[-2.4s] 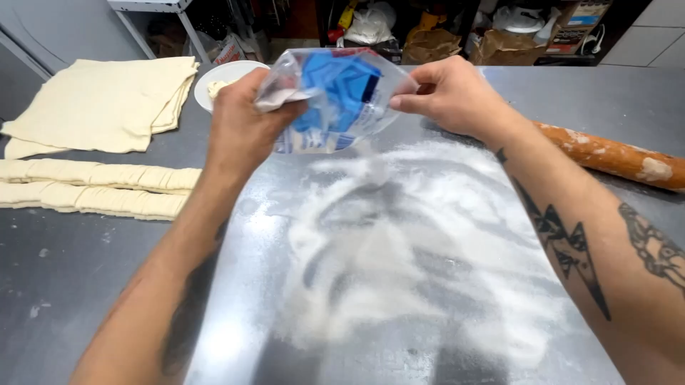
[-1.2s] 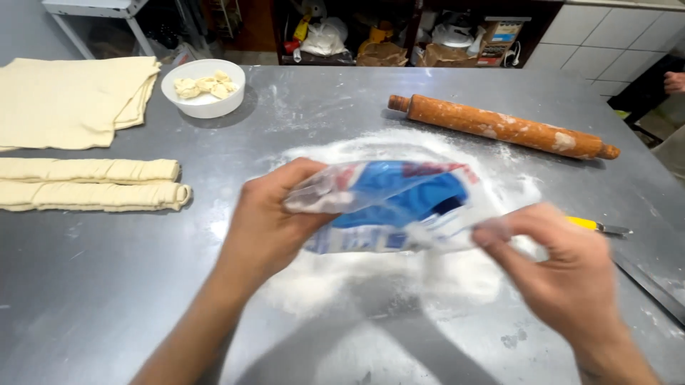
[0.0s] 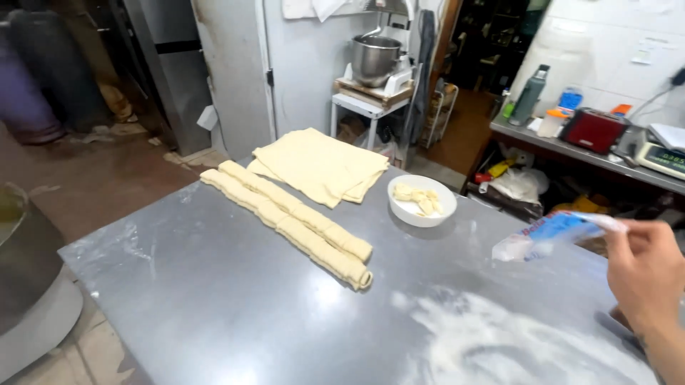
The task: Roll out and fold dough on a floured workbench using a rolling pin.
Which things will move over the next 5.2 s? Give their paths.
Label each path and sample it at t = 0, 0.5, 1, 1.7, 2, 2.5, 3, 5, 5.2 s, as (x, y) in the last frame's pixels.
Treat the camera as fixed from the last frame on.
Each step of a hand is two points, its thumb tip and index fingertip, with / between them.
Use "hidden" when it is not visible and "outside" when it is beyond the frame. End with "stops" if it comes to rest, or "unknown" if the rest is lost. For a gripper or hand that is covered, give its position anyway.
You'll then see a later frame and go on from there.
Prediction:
clear plastic bag with blue print: (554, 234) (493, 261) stops
rectangular dough sheet: (319, 161) (319, 161) (328, 161) (333, 130) (411, 135) (676, 384) outside stops
right hand: (612, 232)/(624, 241) (442, 203)/(447, 197) (334, 170)/(345, 183) (374, 109)/(372, 109) (626, 114)/(606, 129) outside outside outside outside

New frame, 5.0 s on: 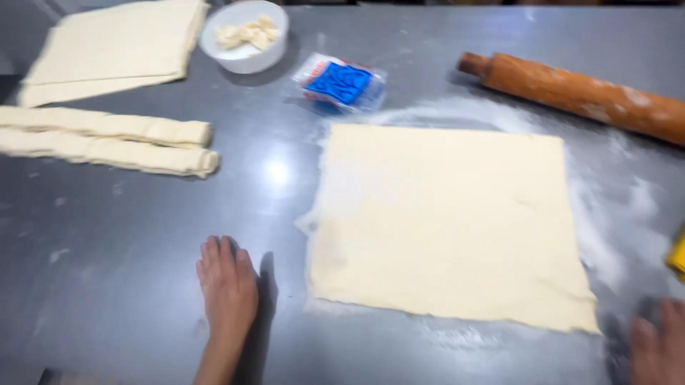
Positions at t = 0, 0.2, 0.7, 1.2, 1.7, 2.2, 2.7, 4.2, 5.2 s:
clear plastic bag with blue print: (339, 84) (339, 84) (347, 73) (331, 72) (331, 72) (331, 72) (331, 72) (499, 161) (312, 118)
left hand: (250, 257)/(238, 239) (324, 253)/(316, 218) (331, 88)/(328, 82) (412, 115)/(402, 90) (491, 153)/(492, 130) (529, 133)/(524, 137) (441, 219)/(460, 199) (505, 102)/(499, 78) (258, 111)/(251, 107)
right hand: (617, 306)/(640, 282) (597, 300)/(616, 268) (505, 147)/(518, 119) (461, 164)/(453, 133) (596, 199)/(586, 172) (612, 266)/(630, 239) (487, 194)/(520, 158) (561, 225)/(556, 217) (363, 209)/(392, 175)

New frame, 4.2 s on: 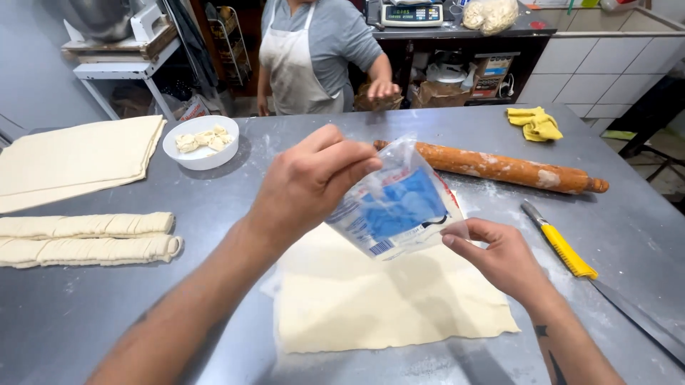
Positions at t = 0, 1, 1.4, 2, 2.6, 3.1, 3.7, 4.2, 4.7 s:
clear plastic bag with blue print: (394, 203) (251, 197) (246, 217) (246, 217) (247, 198) (295, 105) (217, 263) hidden hidden
left hand: (367, 162)/(362, 149) (202, 195)/(195, 193) (350, 282)/(322, 254) (382, 302)/(381, 278) (246, 217)/(243, 215) (278, 125)/(278, 126) (198, 279)/(196, 280) unknown
right hand: (446, 241)/(444, 238) (307, 267)/(328, 233) (389, 322)/(387, 279) (416, 309)/(438, 268) (365, 317)/(370, 268) (272, 271)/(277, 227) (420, 236)/(435, 208) (277, 305)/(285, 261) (412, 345)/(414, 292)

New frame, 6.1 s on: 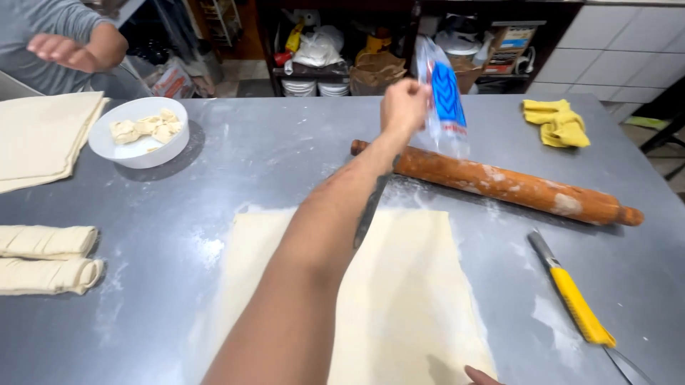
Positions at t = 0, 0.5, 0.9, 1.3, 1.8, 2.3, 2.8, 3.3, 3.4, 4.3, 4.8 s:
clear plastic bag with blue print: (442, 98) (439, 144) stops
wooden rolling pin: (498, 184) (498, 184) (498, 184) (498, 184) (498, 184) (498, 184) (498, 184) (498, 184) (498, 184) (461, 168) (434, 225)
left hand: (429, 87)/(426, 92) (247, 292)/(211, 264) (185, 317)/(183, 292) outside/(110, 366) outside outside (313, 269)/(280, 233) (357, 164)/(350, 140) (374, 182)/(388, 176) (290, 297)/(275, 263) (213, 353)/(230, 309)
right hand: (474, 377)/(464, 363) (445, 339)/(442, 326) (467, 362)/(465, 342) (501, 368)/(511, 350) outside outside (546, 260)/(548, 241) (377, 196)/(380, 174) (388, 192)/(376, 187) (504, 199)/(509, 166) unknown

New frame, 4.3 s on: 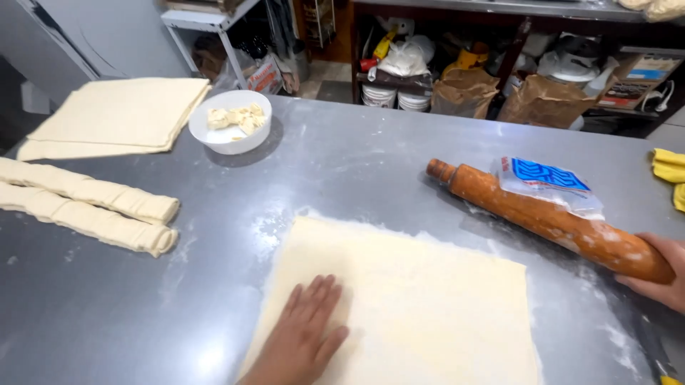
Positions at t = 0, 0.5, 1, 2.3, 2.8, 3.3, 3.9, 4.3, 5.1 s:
wooden rolling pin: (562, 225) (513, 296) outside (394, 340) (324, 314) outside outside outside outside
left hand: (343, 329)/(334, 287) (262, 378)/(285, 329) unknown

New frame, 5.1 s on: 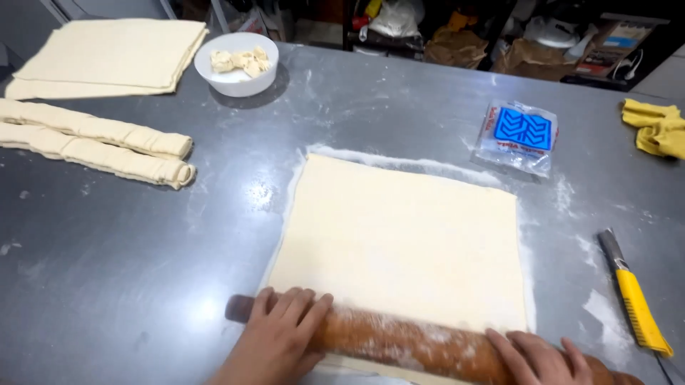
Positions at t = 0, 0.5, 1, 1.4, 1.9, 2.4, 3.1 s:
rectangular dough sheet: (401, 262) (401, 262) (388, 246) (375, 235) (359, 239) (353, 249) (313, 226)
wooden rolling pin: (423, 345) (443, 270) (381, 253) (357, 231) (312, 221) (315, 240) (267, 227)
left hand: (324, 350)/(330, 283) (391, 343)/(385, 346) (288, 261)/(263, 253) (270, 250)/(260, 262) (279, 195)/(267, 197) (271, 184)/(270, 190) (222, 267)/(222, 273)
right hand: (502, 352)/(497, 309) (473, 225)/(429, 214) (352, 215)/(350, 183) (349, 210)/(365, 162) (288, 223)/(325, 164) (301, 246)/(324, 188) (230, 209)/(245, 172)

